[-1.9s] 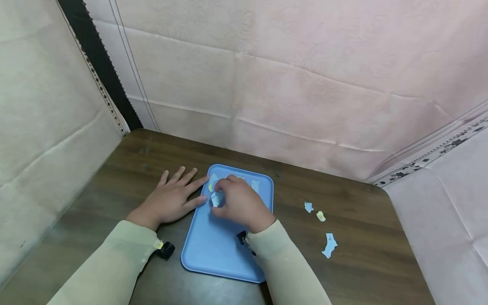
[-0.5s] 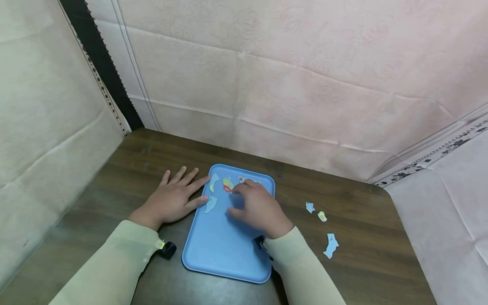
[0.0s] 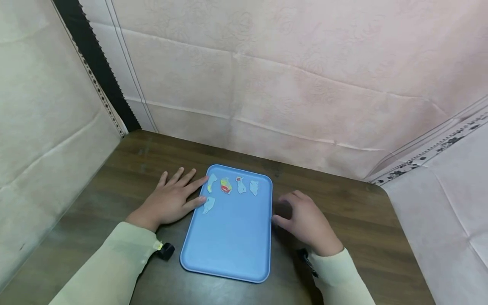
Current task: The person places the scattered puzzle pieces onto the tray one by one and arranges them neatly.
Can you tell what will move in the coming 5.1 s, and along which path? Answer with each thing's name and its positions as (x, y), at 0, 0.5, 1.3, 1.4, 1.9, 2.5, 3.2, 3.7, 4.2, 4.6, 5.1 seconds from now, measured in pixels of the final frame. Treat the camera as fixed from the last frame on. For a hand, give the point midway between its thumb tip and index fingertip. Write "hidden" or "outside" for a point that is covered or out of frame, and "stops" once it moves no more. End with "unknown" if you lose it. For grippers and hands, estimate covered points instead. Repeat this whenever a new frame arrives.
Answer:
long light blue puzzle piece: (327, 246) (327, 246) (330, 241) (330, 241) (329, 240) (319, 233) (288, 215) (251, 203) (228, 199) (223, 204) (223, 207)
right hand: (274, 210) (305, 222) (320, 239) (320, 241) (320, 242) (310, 236) (280, 216) (244, 204) (221, 201) (216, 204) (216, 206)

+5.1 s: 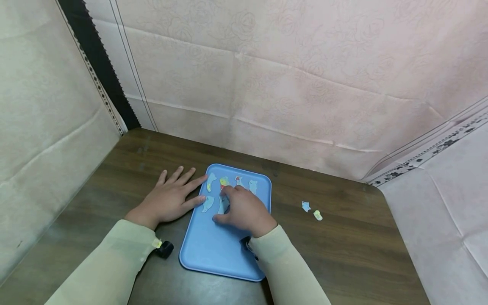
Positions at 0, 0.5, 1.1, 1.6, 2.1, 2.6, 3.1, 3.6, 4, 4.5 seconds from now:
small yellow puzzle piece: (318, 215) (318, 215) hidden hidden (318, 213) (317, 213) (317, 213) (318, 207) (313, 201) (293, 200)
right hand: (215, 205) (228, 200) (274, 197) (300, 200) (314, 210) (317, 214) (316, 215) (317, 209) (309, 204) (290, 202)

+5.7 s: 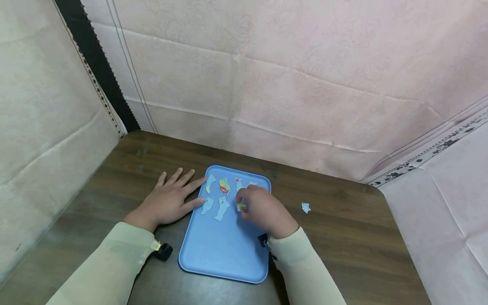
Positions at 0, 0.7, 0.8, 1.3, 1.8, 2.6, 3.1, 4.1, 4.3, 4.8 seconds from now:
right hand: (238, 209) (233, 213) (233, 213) (236, 210) (259, 198) (292, 204) (301, 208) (302, 211) (302, 212) (296, 206)

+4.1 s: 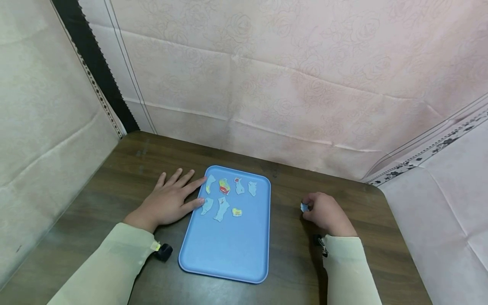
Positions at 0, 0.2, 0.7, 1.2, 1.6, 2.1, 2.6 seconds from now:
small light blue puzzle piece: (304, 208) (303, 208) (298, 203) (279, 200) (261, 204) (250, 205) (250, 209)
right hand: (302, 211) (302, 212) (296, 206) (278, 203) (260, 206) (248, 207) (246, 210)

